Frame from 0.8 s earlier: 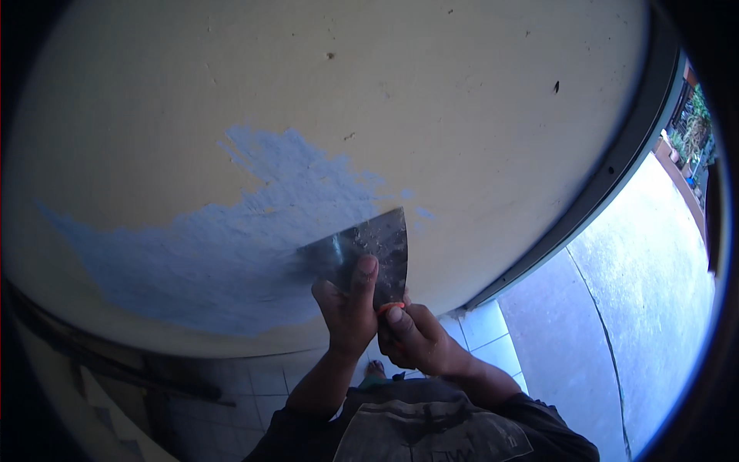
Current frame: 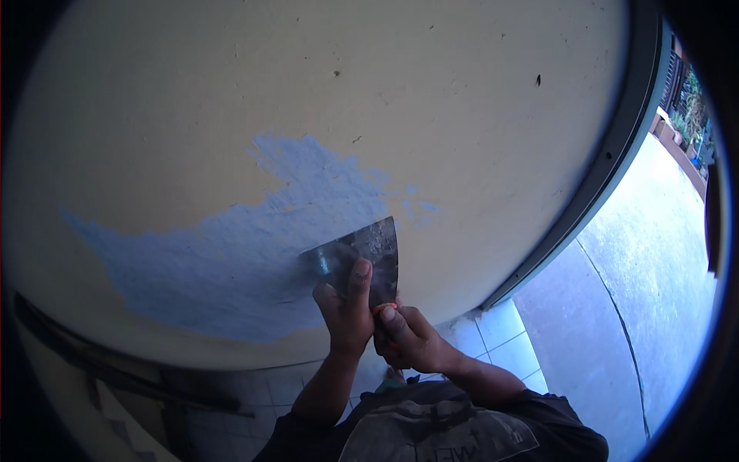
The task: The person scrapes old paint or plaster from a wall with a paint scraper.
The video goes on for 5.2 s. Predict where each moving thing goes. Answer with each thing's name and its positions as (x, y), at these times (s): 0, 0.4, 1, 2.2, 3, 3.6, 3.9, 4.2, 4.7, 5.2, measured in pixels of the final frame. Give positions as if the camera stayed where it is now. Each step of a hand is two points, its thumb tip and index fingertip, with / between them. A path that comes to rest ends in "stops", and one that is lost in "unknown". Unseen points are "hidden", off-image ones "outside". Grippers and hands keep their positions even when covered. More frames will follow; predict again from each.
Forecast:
metal paint scraper with orange handle: (367, 266) (362, 269) (369, 268) (364, 269) (351, 255) (345, 251) (345, 251) (350, 252) (366, 264) (357, 258)
left hand: (360, 270)/(366, 273) (351, 269)/(357, 271) (363, 268)/(369, 273) (351, 266)/(355, 270) (335, 256)/(337, 270) (331, 250)/(350, 266) (333, 250)/(349, 264) (337, 252)/(351, 266) (356, 265)/(358, 273) (349, 254)/(359, 267)

